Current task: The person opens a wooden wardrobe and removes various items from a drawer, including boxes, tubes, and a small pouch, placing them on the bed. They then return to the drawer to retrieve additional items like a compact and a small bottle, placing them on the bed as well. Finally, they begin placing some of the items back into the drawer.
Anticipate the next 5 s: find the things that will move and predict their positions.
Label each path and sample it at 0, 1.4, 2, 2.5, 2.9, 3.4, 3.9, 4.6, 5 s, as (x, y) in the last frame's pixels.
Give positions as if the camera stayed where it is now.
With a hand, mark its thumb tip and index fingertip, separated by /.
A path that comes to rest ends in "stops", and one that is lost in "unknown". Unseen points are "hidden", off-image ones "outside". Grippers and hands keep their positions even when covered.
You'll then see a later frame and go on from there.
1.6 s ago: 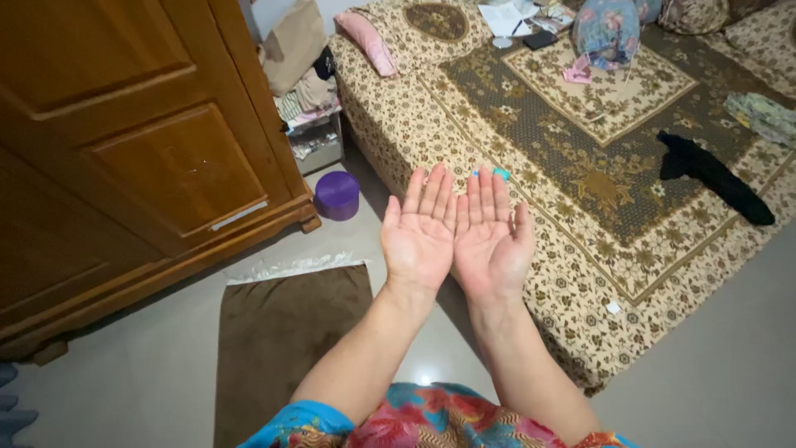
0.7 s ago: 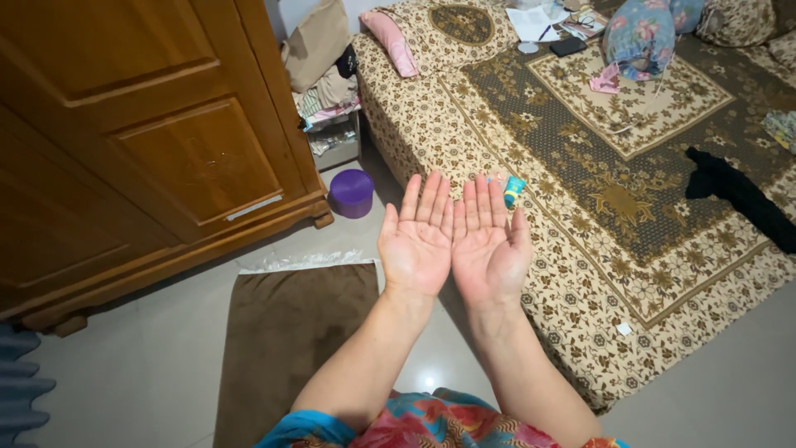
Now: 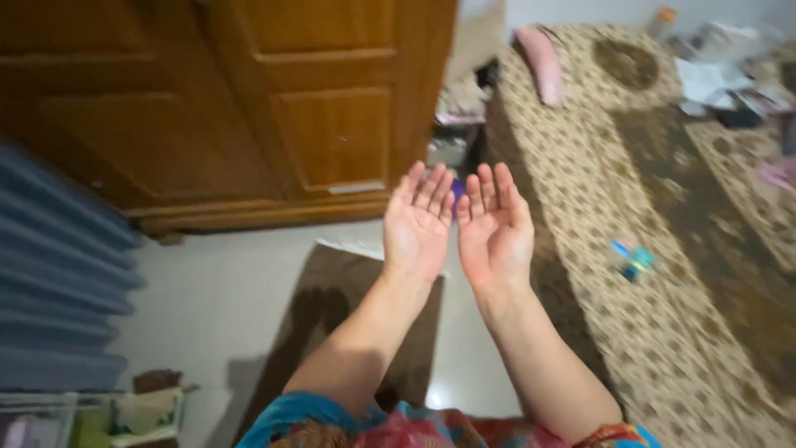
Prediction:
wooden wardrobe door: (330, 56) outside outside (463, 3) (502, 29) (533, 50) (432, 6) stops
left hand: (403, 180)/(420, 166) outside (356, 33)/(380, 38) (253, 23)/(273, 27) outside outside outside outside outside
right hand: (515, 186)/(501, 167) outside (328, 52)/(345, 10) unknown

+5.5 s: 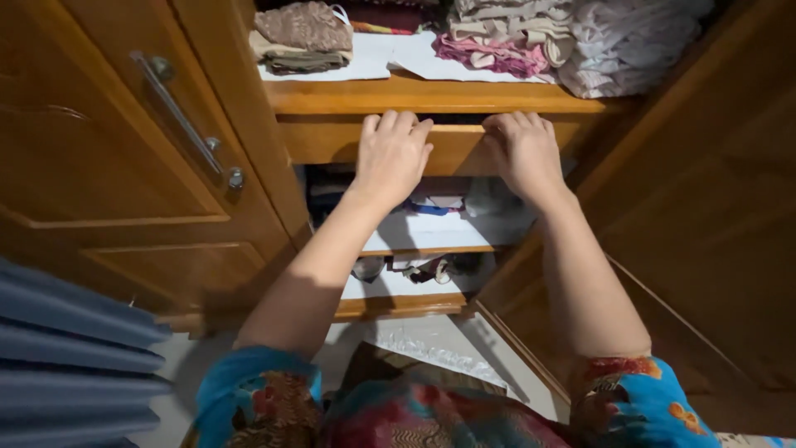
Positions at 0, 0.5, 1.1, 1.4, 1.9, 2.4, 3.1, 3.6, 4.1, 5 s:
small wooden drawer: (458, 147) (447, 164) (447, 173) (476, 185) stops
stack of light blue packets: hidden (417, 140) (417, 140) (417, 140) (417, 155) (423, 154) outside outside outside outside
left hand: (429, 147)/(429, 123) (421, 192)/(419, 188) (416, 200)/(416, 201) (390, 152)/(391, 149) (408, 165)/(404, 157) (409, 161)/(406, 156) (715, 230)/(683, 169) outside outside outside
right hand: (487, 144)/(488, 130) (493, 197)/(487, 184) (469, 187)/(461, 185) (438, 172)/(452, 146) (418, 165)/(440, 131) (428, 165)/(443, 120) (713, 245)/(718, 166) outside outside outside

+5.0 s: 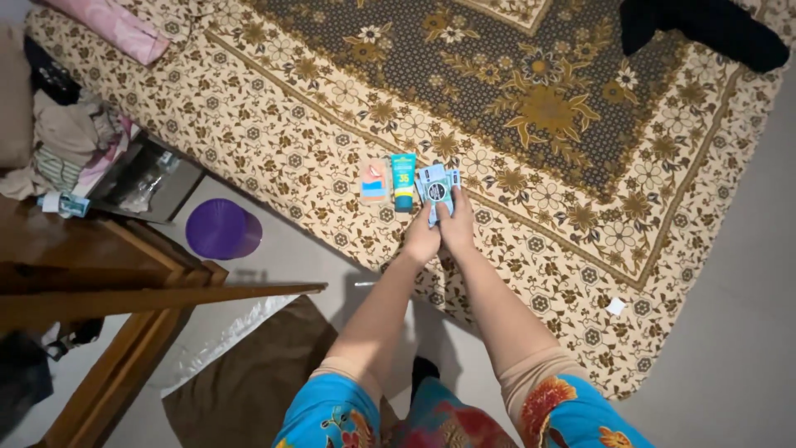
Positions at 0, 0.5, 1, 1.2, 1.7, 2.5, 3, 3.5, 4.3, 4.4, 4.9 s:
stack of light blue packets: (437, 190) (460, 249) (460, 249) (460, 249) (460, 249) (460, 249) hidden hidden hidden hidden hidden
left hand: (437, 224)/(427, 201) (392, 303)/(393, 283) outside outside outside outside outside outside outside outside outside
right hand: (442, 205)/(457, 188) (391, 292)/(382, 277) outside outside outside outside outside outside outside outside outside

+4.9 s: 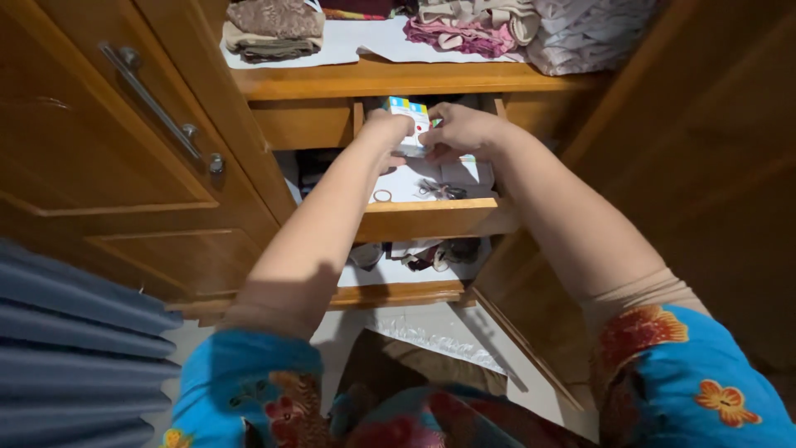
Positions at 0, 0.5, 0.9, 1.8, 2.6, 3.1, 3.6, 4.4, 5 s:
pair of white boxes with blue and yellow tops: (408, 126) (375, 103) (386, 118) (410, 107) (426, 102) (416, 106) (421, 108) (420, 100) (419, 99)
white envelope bundle: (454, 175) (454, 175) (454, 175) (454, 175) (454, 175) (454, 175) (465, 181) (478, 170) (480, 163)
left hand: (414, 127)/(394, 115) (389, 107)/(372, 91) (397, 120)/(388, 112) (413, 96)/(411, 102) (428, 94)/(427, 97) (422, 100)/(418, 100) (426, 101)/(423, 102) (423, 94)/(421, 95) (426, 90)/(424, 90)
right hand: (420, 138)/(422, 126) (458, 120)/(456, 110) (421, 123)/(445, 128) (417, 136)/(427, 115) (426, 135)/(424, 124) (475, 168)/(439, 161) (476, 160)/(463, 161) (496, 147)/(490, 150) (490, 136)/(470, 145)

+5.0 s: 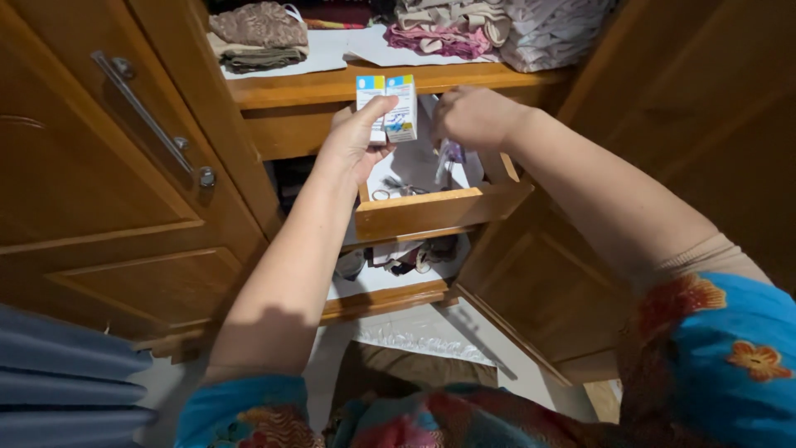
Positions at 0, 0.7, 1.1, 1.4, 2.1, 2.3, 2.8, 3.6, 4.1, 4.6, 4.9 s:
pair of white boxes with blue and yellow tops: (386, 108) (391, 98) (450, 104) (701, 196) outside outside outside outside outside outside outside
white envelope bundle: (448, 159) (459, 126) (558, 126) outside outside outside outside outside outside outside outside
left hand: (392, 99)/(390, 99) (394, 94)/(393, 90) (433, 101)/(436, 96) (650, 183)/(646, 180) outside outside outside outside/(789, 315) outside outside (698, 311)/(695, 296)
right hand: (454, 139)/(436, 149) (485, 149)/(467, 135) (539, 174)/(536, 154) (710, 250)/(717, 227) outside outside outside outside outside outside/(793, 319) (725, 306)/(712, 287)

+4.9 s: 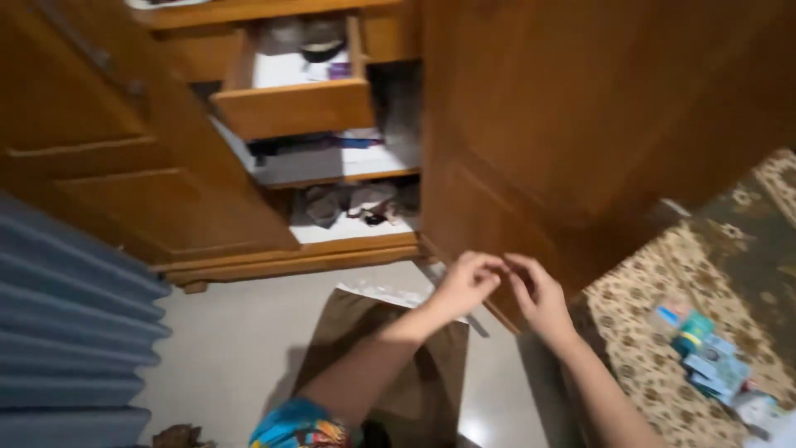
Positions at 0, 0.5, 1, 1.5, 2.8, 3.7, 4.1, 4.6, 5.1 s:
round black pouch: (322, 45) (322, 45) (322, 45) (293, 67) (275, 44) (262, 33) stops
small purple packet: (338, 71) (338, 71) (338, 71) (338, 71) (338, 71) (308, 90) (302, 91) (274, 115) hidden
left hand: (497, 278)/(501, 265) (281, 131)/(279, 105) (261, 77)/(266, 59) (260, 71)/(268, 72) (261, 77)/(269, 80) (282, 94)/(287, 93) (264, 91)/(272, 91) (224, 105)/(240, 100) (221, 133)/(230, 120)
right hand: (513, 276)/(511, 258) (309, 128)/(302, 109) (307, 86)/(306, 68) (304, 77)/(302, 54) (313, 66)/(300, 56) (322, 106)/(327, 93) (319, 94)/(321, 88) (263, 122)/(266, 118) (253, 150)/(259, 132)

